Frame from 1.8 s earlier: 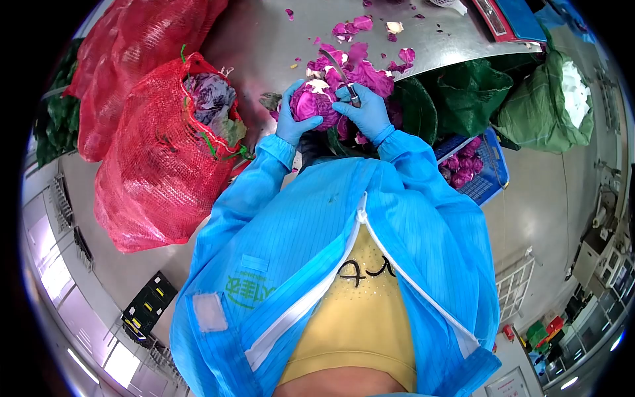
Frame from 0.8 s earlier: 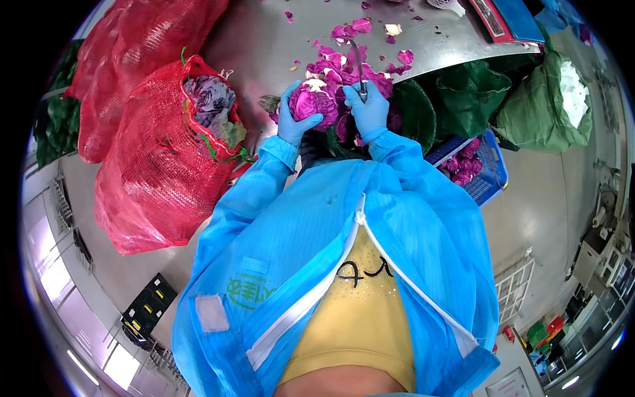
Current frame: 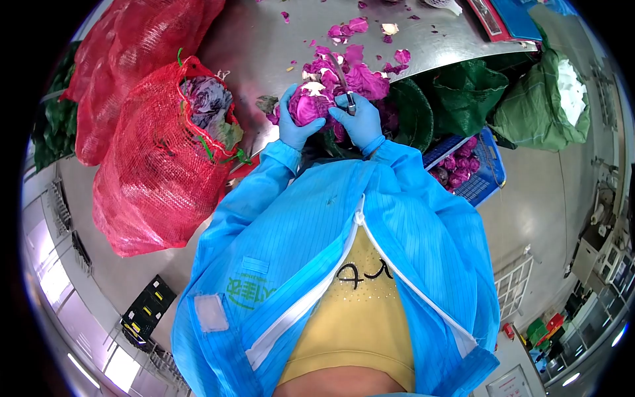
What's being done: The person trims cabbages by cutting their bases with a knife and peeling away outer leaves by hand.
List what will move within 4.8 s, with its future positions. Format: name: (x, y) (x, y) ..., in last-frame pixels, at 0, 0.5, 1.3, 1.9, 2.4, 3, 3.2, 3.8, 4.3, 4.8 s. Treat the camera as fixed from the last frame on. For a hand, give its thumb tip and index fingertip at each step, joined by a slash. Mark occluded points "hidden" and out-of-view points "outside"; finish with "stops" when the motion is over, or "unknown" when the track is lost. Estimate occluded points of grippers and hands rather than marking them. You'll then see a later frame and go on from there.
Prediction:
trimmed purple cabbage: (311, 105) (307, 106) (306, 114) (317, 132) (309, 131) (314, 113) (315, 114) (321, 122) (325, 129) (319, 125)
curved knife: (344, 84) (340, 80) (344, 84) (318, 114) (330, 108) (344, 102) (319, 114) (343, 99) (328, 95) (329, 88)
left hand: (325, 122)/(293, 88) (312, 119)/(297, 84) (287, 117)/(304, 97) (293, 135)/(321, 108) (292, 158)/(315, 97) (328, 139)/(302, 82) (330, 143)/(302, 85) (335, 152)/(308, 90) (338, 160)/(319, 99) (324, 151)/(309, 93)
right hand: (331, 110)/(340, 102) (329, 107)/(332, 101) (332, 95)/(336, 85) (338, 121)/(354, 114) (383, 99)/(392, 101) (327, 117)/(341, 92) (331, 116)/(337, 96) (333, 125)/(326, 91) (337, 132)/(343, 110) (339, 127)/(334, 86)

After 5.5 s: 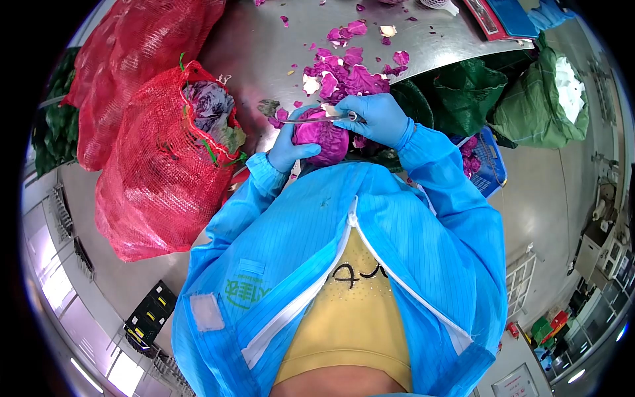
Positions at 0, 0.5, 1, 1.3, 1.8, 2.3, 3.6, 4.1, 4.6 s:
trimmed purple cabbage: (320, 136) (320, 135) (321, 132) (325, 131) (334, 123) (336, 39) outside stops
curved knife: (325, 119) (358, 92) (326, 90) (340, 74) (349, 72) (421, 79) (394, 75) (436, 109) (416, 98)
pile of purple cabbage leaves: (348, 78) (348, 78) (348, 78) (348, 78) (348, 78) (348, 78) (375, 99) (386, 123) (386, 123)
left hand: (318, 150)/(315, 108) (313, 145)/(314, 108) (320, 155)/(318, 101) (325, 155)/(322, 99) (336, 143)/(335, 89) (336, 26)/(336, 28) (364, 127)/(382, 75) (324, 104)/(303, 80) (206, 84)/(211, 87)
right hand: (336, 126)/(335, 109) (339, 111)/(342, 104) (334, 140)/(331, 105) (339, 124)/(332, 93) (352, 109)/(349, 92) (406, 95)/(408, 94) (387, 95)/(393, 84) (417, 122)/(419, 116) (399, 113)/(402, 105)

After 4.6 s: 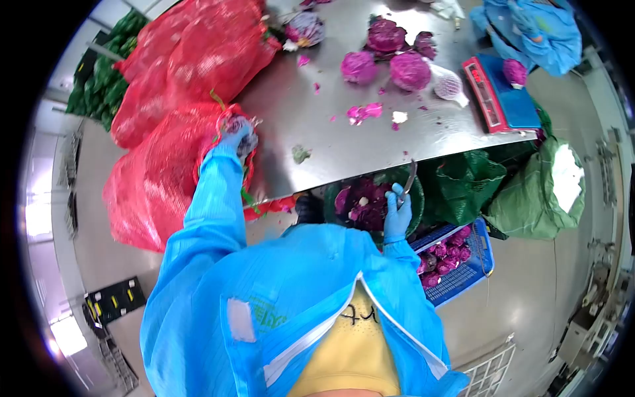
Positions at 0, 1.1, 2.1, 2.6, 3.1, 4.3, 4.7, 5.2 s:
curved knife: (409, 183) (329, 135) (330, 159) (344, 131) (372, 150) (393, 118) (384, 171) (350, 167)
purple cabbage with grayish outer leaves: (239, 134) (286, 135) (309, 160) (310, 145) (322, 144) (317, 157) stops
left hand: (238, 123)/(242, 127) (289, 135)/(256, 128) (293, 153)/(301, 154) (314, 167)/(308, 139) (328, 168)/(324, 130) (315, 177)/(315, 122) (316, 176)/(307, 137) (320, 177)/(316, 140)
right hand: (390, 194)/(395, 187) (317, 148)/(332, 139) (314, 208)/(332, 152) (333, 158)/(338, 143) (357, 155)/(364, 150) (367, 132)/(375, 132) (376, 178)/(386, 170) (337, 169)/(349, 164)

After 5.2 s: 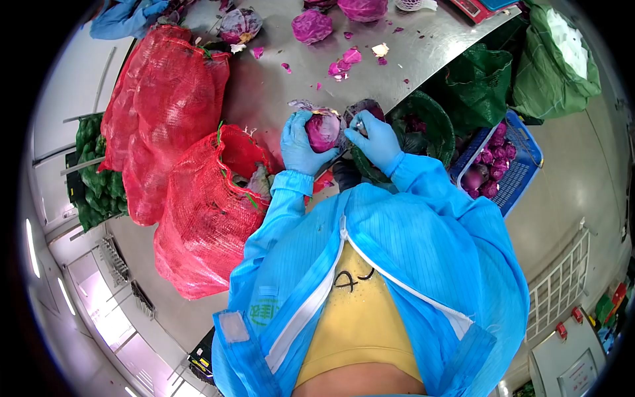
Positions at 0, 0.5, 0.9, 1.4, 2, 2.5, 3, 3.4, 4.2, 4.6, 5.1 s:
curved knife: (358, 124) (338, 90) (353, 115) (334, 125) (336, 124) (340, 124) (341, 116) (348, 115) (405, 115) (330, 125) (320, 117)
purple cabbage with grayish outer leaves: (322, 131) (326, 131) (322, 134) (322, 134) (323, 132) (325, 130) (311, 136) (295, 139) (316, 126) stops
left hand: (336, 148)/(311, 117) (337, 147)/(311, 105) (332, 154)/(304, 116) (336, 154)/(306, 115) (335, 149)/(307, 115) (332, 149)/(311, 112) (325, 159)/(295, 122) (302, 150)/(266, 132) (318, 135)/(289, 116) (326, 147)/(289, 116) (335, 145)/(296, 116)
right hand: (347, 133)/(356, 122) (332, 95)/(338, 92) (353, 127)/(360, 119) (346, 141)/(354, 137) (347, 138)/(354, 133) (353, 138)/(357, 135) (339, 133)/(346, 133) (351, 139)/(356, 125) (402, 138)/(419, 121) (346, 144)/(347, 119) (335, 122)/(330, 100)

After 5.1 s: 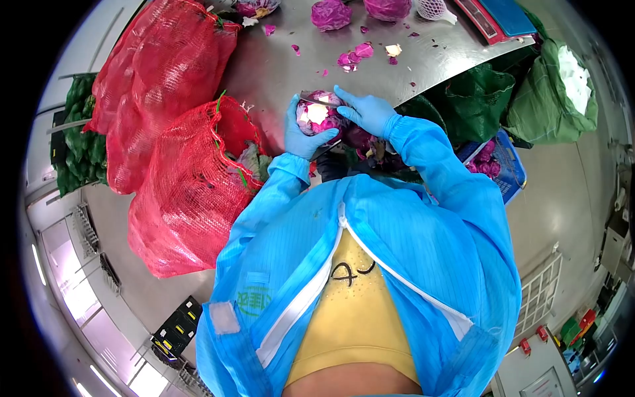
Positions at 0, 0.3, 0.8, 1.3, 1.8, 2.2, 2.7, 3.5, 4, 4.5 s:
curved knife: (324, 103) (327, 102) (329, 99) (346, 87) (382, 83) (344, 98) (322, 87) (410, 88) (330, 94) (336, 91)
purple cabbage with grayish outer leaves: (320, 116) (322, 115) (324, 115) (331, 119) (330, 123) (323, 128) (329, 117) (316, 125) (332, 119) (335, 120)
left hand: (336, 133)/(300, 98) (338, 134)/(303, 98) (341, 132)/(302, 97) (349, 142)/(308, 102) (346, 152)/(304, 112) (338, 151)/(295, 111) (345, 131)/(313, 98) (328, 136)/(290, 113) (344, 138)/(315, 99) (345, 140)/(323, 96)
right hand: (339, 111)/(338, 89) (341, 111)/(340, 90) (343, 109)/(344, 93) (349, 96)/(350, 95) (374, 86)/(382, 87) (333, 110)/(338, 103) (340, 94)/(344, 90) (390, 111)/(405, 101) (349, 125)/(345, 102) (349, 127)/(350, 106)

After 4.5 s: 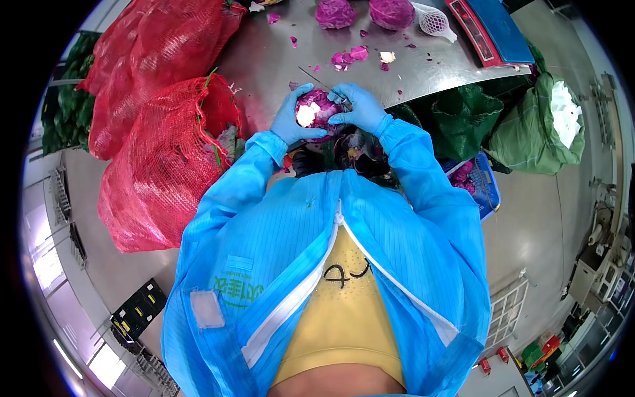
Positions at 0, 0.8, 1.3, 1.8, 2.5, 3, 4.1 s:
curved knife: (324, 85) (326, 92) (395, 96) (325, 99) (328, 101) (352, 94) (327, 84)
purple cabbage with grayish outer leaves: (317, 113) (319, 114) (311, 110) (304, 112) (305, 112) (310, 120) (322, 111)
left hand: (324, 134)/(310, 89) (327, 136)/(312, 92) (315, 119)/(291, 88) (308, 120)/(277, 100) (305, 118)/(285, 93) (303, 134)/(291, 96) (331, 133)/(303, 91)
right hand: (330, 122)/(335, 102) (336, 121)/(339, 107) (375, 113)/(390, 105) (332, 118)/(336, 108) (330, 121)/(340, 111) (330, 99)/(341, 85) (342, 100)/(340, 90)

